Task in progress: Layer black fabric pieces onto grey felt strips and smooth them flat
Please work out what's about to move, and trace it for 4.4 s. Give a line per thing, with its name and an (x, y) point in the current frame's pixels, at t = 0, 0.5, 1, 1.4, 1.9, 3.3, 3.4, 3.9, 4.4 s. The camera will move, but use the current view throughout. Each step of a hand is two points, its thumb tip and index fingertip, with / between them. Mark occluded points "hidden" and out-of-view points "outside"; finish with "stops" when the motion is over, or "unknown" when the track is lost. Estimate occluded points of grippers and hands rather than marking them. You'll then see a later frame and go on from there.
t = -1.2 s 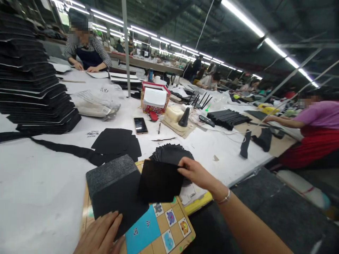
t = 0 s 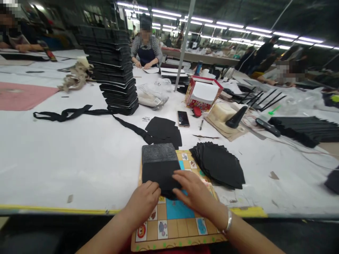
black fabric piece: (161, 178) (159, 179) (159, 192) (159, 203) (164, 202) (164, 204) (164, 205) (165, 208) (165, 210)
left hand: (157, 195)/(159, 197) (145, 189)/(149, 184) (155, 186)/(157, 176) (144, 188)/(147, 184) (148, 197)/(149, 188) (146, 194)/(146, 182) (151, 195)/(152, 185) (158, 196)/(158, 181) (165, 205)/(166, 181)
right hand: (179, 186)/(176, 174) (169, 175)/(173, 184) unknown

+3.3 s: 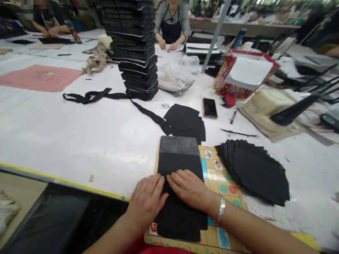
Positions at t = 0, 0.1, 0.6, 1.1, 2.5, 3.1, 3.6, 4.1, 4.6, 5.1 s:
black fabric piece: (181, 206) (181, 207) (180, 210) (179, 210) (258, 175) stops
black fabric piece: (180, 164) (180, 164) (180, 164) (180, 164) (180, 164) (197, 178) (183, 186) (293, 171) (185, 215) (183, 205)
left hand: (161, 190)/(161, 178) (167, 192)/(168, 181) (173, 194)/(175, 178) (180, 204)/(183, 179) unknown
right hand: (174, 185)/(168, 179) (178, 185)/(172, 179) (200, 189)/(190, 182) (215, 193)/(206, 184) (281, 170)/(280, 159) (223, 193)/(221, 170) (189, 182)/(192, 193) (276, 189)/(254, 177) (183, 189)/(182, 185) (178, 178)/(179, 178)

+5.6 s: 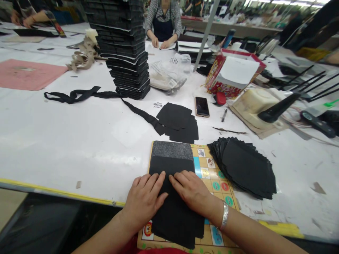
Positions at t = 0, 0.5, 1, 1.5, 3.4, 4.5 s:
black fabric piece: (176, 208) (176, 209) (176, 211) (175, 211) (250, 170) hidden
black fabric piece: (172, 167) (172, 167) (172, 167) (172, 167) (172, 167) (270, 166)
left hand: (164, 191)/(165, 175) (166, 191)/(169, 179) (176, 197)/(178, 179) (178, 202)/(179, 180) (164, 204)/(168, 203) (168, 191)/(169, 177)
right hand: (176, 186)/(169, 179) (182, 186)/(175, 180) (203, 194)/(193, 186) (205, 196)/(196, 187) (273, 162)/(277, 153) (281, 176)/(267, 157)

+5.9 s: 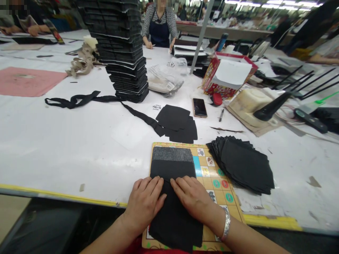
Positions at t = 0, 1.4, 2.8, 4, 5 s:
black fabric piece: (175, 210) (174, 215) (247, 165) stops
black fabric piece: (172, 171) (172, 171) (172, 171) (284, 138) (173, 209)
left hand: (165, 192)/(165, 180) (180, 211)/(186, 187) (164, 205)/(169, 205) (169, 190)/(172, 177) (161, 191)/(162, 180)
right hand: (178, 189)/(170, 182) (219, 211)/(208, 200) (264, 156)/(266, 149) (266, 159)/(245, 147) (172, 182)/(174, 181)

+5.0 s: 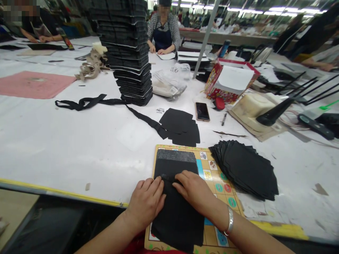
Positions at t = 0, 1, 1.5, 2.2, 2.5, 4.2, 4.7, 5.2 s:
black fabric piece: (176, 211) (176, 213) (174, 215) (176, 216) (175, 214) (172, 212) (192, 196) (250, 169)
left hand: (163, 193)/(165, 183) (168, 192)/(171, 180) (178, 202)/(178, 184) (180, 204)/(176, 182) (179, 204)/(175, 183) (174, 203)/(170, 182) unknown
right hand: (175, 184)/(177, 184) (180, 191)/(175, 184) (203, 201)/(193, 191) (194, 199)/(190, 184) (191, 195)/(185, 186) (211, 205)/(204, 199) (227, 193)/(229, 192) (232, 185)/(229, 170)

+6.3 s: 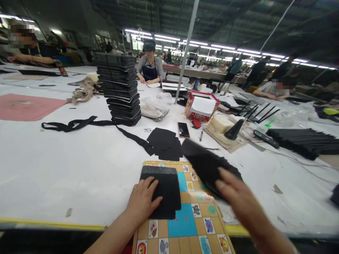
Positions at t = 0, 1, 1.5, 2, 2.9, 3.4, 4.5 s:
black fabric piece: hidden (160, 223) (161, 220) (161, 222) (169, 229) (169, 232) (226, 180)
left hand: (155, 193)/(156, 182) (148, 214)/(149, 203) (149, 214)/(149, 198) (143, 210)/(141, 194) (163, 225)/(164, 199) (163, 226)/(163, 199) (151, 223)/(156, 219)

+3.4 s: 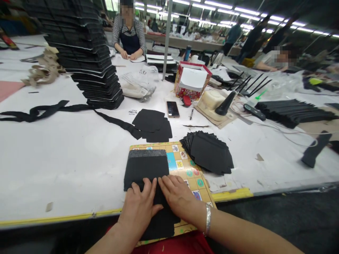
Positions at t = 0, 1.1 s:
black fabric piece: (156, 210) (212, 155)
left hand: (154, 203)/(153, 180) (140, 203)/(146, 198)
right hand: (167, 191)/(161, 181) (224, 146)/(223, 142)

